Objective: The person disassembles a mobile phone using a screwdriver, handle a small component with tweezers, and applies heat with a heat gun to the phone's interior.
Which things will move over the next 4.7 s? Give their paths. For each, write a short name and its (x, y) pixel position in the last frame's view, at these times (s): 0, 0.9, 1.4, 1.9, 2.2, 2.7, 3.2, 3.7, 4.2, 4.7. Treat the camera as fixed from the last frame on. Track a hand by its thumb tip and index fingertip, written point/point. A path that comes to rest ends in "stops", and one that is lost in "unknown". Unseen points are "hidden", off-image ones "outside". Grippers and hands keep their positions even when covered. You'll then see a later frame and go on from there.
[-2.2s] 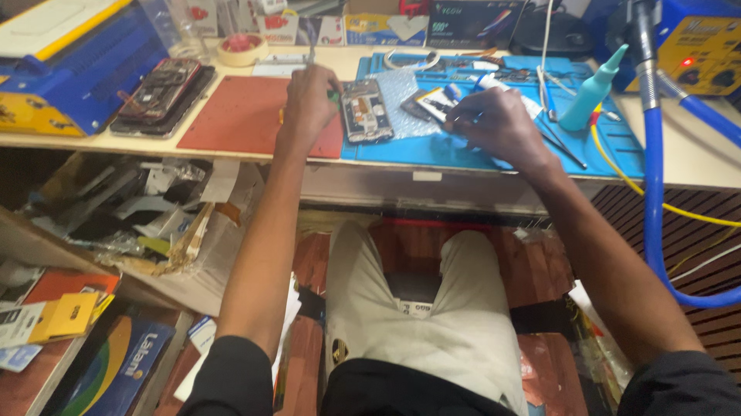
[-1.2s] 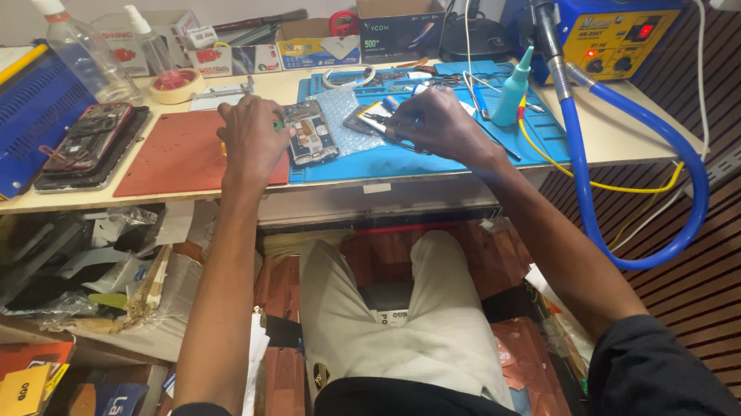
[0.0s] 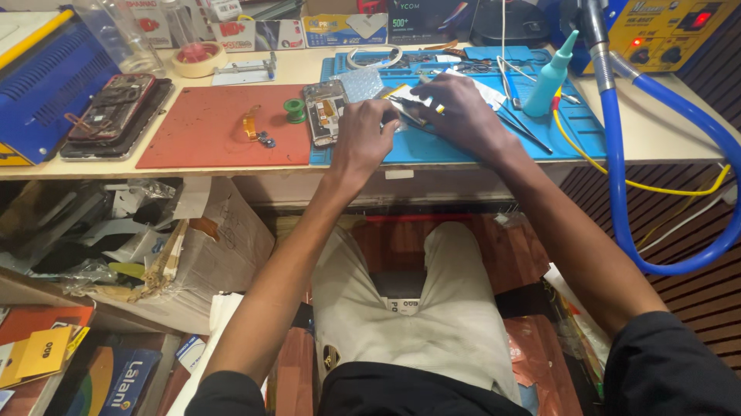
small black phone component: (408, 109) (405, 111) (410, 113) (410, 117) (399, 122) (401, 119) (402, 118) (398, 113) stops
black tweezers: (524, 131) (524, 131) (524, 131) (524, 131) (524, 131) (524, 131) (511, 126) (457, 91) (465, 99) (453, 109)
left hand: (398, 121)/(397, 114) (398, 107)/(398, 92) (398, 111)/(398, 103) (402, 115)/(398, 107) (409, 128)/(408, 115) (406, 121)/(408, 112) (404, 120)/(406, 113) (400, 115)/(400, 107) (395, 115)/(396, 108) (393, 114)/(394, 107)
right hand: (418, 109)/(415, 94) (419, 108)/(423, 121) (423, 106)/(418, 111) (428, 109)/(417, 108) (421, 120)/(414, 114) (509, 102)/(504, 92) (490, 114)/(478, 89) (441, 98)/(429, 78) (421, 101)/(432, 93) (416, 113)/(423, 112)

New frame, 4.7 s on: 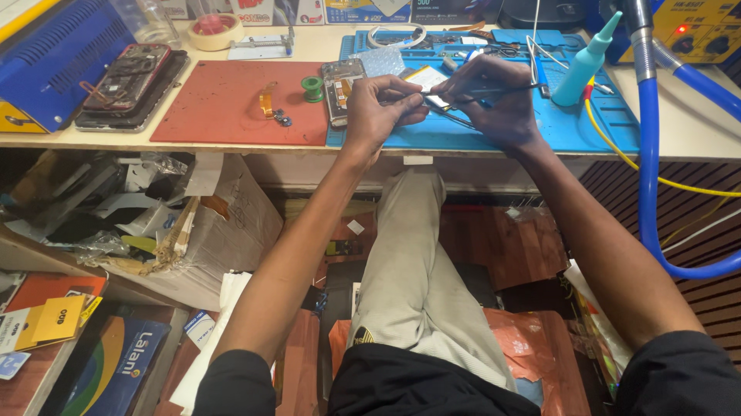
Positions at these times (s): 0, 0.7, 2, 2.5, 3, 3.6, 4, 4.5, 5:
black tweezers: (489, 91) (491, 89) (492, 96) (494, 95) (490, 97) (485, 106) (501, 76) (512, 74) (491, 104)
left hand: (420, 96)/(422, 89) (421, 96)/(423, 88) (419, 99)/(420, 89) (416, 96)/(417, 87) (418, 95)/(418, 84) (420, 102)/(421, 84) (417, 92)/(415, 80) (421, 92)/(428, 80) (419, 115)/(430, 88)
right hand: (446, 95)/(453, 94) (447, 93)/(452, 93) (443, 98)/(451, 93) (442, 93)/(452, 96) (442, 96)/(451, 96) (442, 100)/(450, 97) (468, 76)/(466, 66) (524, 82)/(528, 69) (570, 81)/(605, 53)

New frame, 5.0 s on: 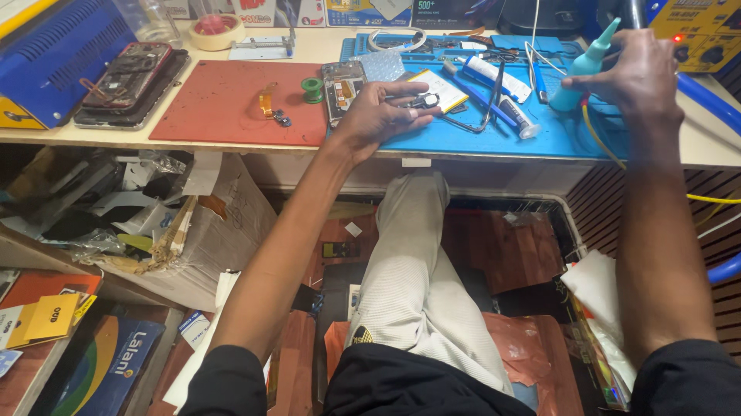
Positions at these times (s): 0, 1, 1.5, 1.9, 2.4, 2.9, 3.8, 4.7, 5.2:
teal squeeze bottle: (582, 72) (469, 77) (481, 73) (479, 79) (588, 29) (578, 69) (549, 63) (559, 67) (544, 62)
left hand: (417, 116)/(429, 89) (394, 62)/(418, 91) (397, 65)/(420, 91) (400, 67)/(421, 91) (406, 70)/(420, 79) stops
right hand: (567, 85)/(602, 57) (465, 100)/(452, 80) (484, 93)/(469, 70) (475, 96)/(462, 74) (585, 20)/outside (554, 91)/(578, 53) (531, 69)/(557, 61) (546, 81)/(571, 54) (527, 76)/(554, 54)

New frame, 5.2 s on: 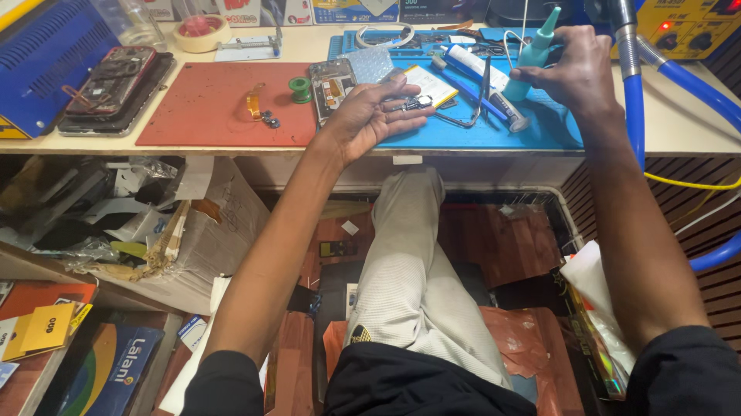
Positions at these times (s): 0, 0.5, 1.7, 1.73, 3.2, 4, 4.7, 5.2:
small black phone component: (416, 103) (416, 104) (408, 95) (406, 94) (398, 91) (402, 83) (409, 78) hidden
blue toothbrush: (470, 89) (460, 80) (449, 61) (450, 61) (439, 90) (432, 91) (433, 83) (470, 46)
left hand: (396, 72)/(411, 85) (396, 74)/(411, 87) (378, 63)/(404, 87) (378, 66)/(402, 85) (388, 99)/(401, 79) (368, 63)/(398, 79) (388, 92)/(400, 78) (387, 88)/(398, 75)
right hand: (514, 73)/(541, 51) (464, 85)/(465, 80) (455, 68)/(444, 50) (454, 72)/(442, 54) (446, 89)/(427, 73) (441, 99)/(423, 77) (451, 88)/(435, 71) (469, 62)/(472, 42)

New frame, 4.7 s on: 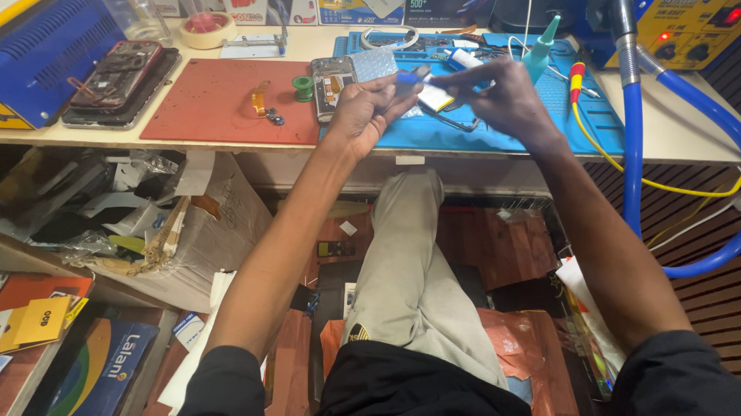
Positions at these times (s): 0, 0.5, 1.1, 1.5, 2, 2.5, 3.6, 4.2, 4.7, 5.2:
small black phone component: (415, 76) hidden hidden hidden (414, 79) (408, 75) (408, 71) (310, 38) (273, 77) (242, 110)
blue toothbrush: (440, 81) (478, 45) (442, 66) (427, 90) (444, 60) (455, 65) (471, 53) (462, 81) (486, 103) (486, 103)
left hand: (393, 90)/(405, 76) (392, 86)/(404, 74) (398, 85)/(407, 79) (410, 94)/(417, 90) (399, 88)/(402, 74) (397, 83)/(399, 72) (389, 80)/(397, 70) (297, 34)/(300, 22) (239, 76)/(235, 70) (351, 57)/(354, 53)
right hand: (456, 87)/(441, 70) (474, 62)/(478, 42) (447, 81)/(452, 73) (424, 98)/(420, 85) (457, 69)/(443, 49) (463, 73)/(453, 60) (478, 60)/(464, 45) (475, 91)/(465, 84) (469, 90)/(467, 84) (426, 106)/(433, 81)

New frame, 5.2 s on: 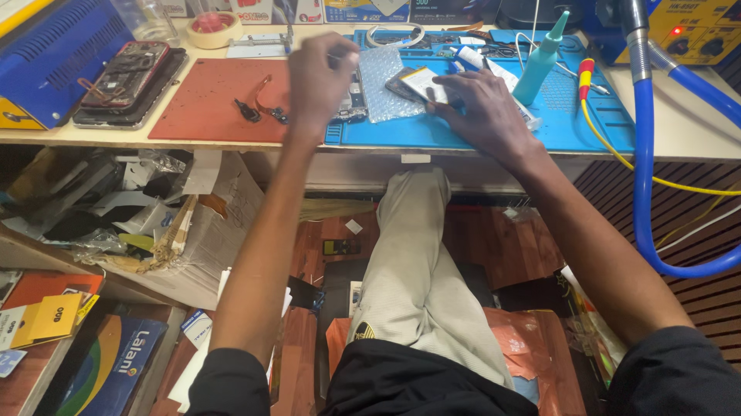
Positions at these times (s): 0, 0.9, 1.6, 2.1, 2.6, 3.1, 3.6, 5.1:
teal squeeze bottle: (538, 65) (538, 65) (541, 58) (498, 61) (469, 75) (465, 77) (559, 31) (581, 41)
white phone battery with yellow edges: (425, 86) (416, 79) (432, 133) stops
left hand: (354, 57)/(357, 53) (387, 63)/(395, 61) (427, 107)/(434, 104) (425, 110)/(430, 107) stops
right hand: (430, 106)/(436, 80) (449, 85)/(442, 87) (519, 68)/(554, 41) (488, 85)/(492, 46) (475, 90)/(465, 65) (470, 90)/(459, 65) (545, 33)/(565, 19) (528, 93)/(529, 83)

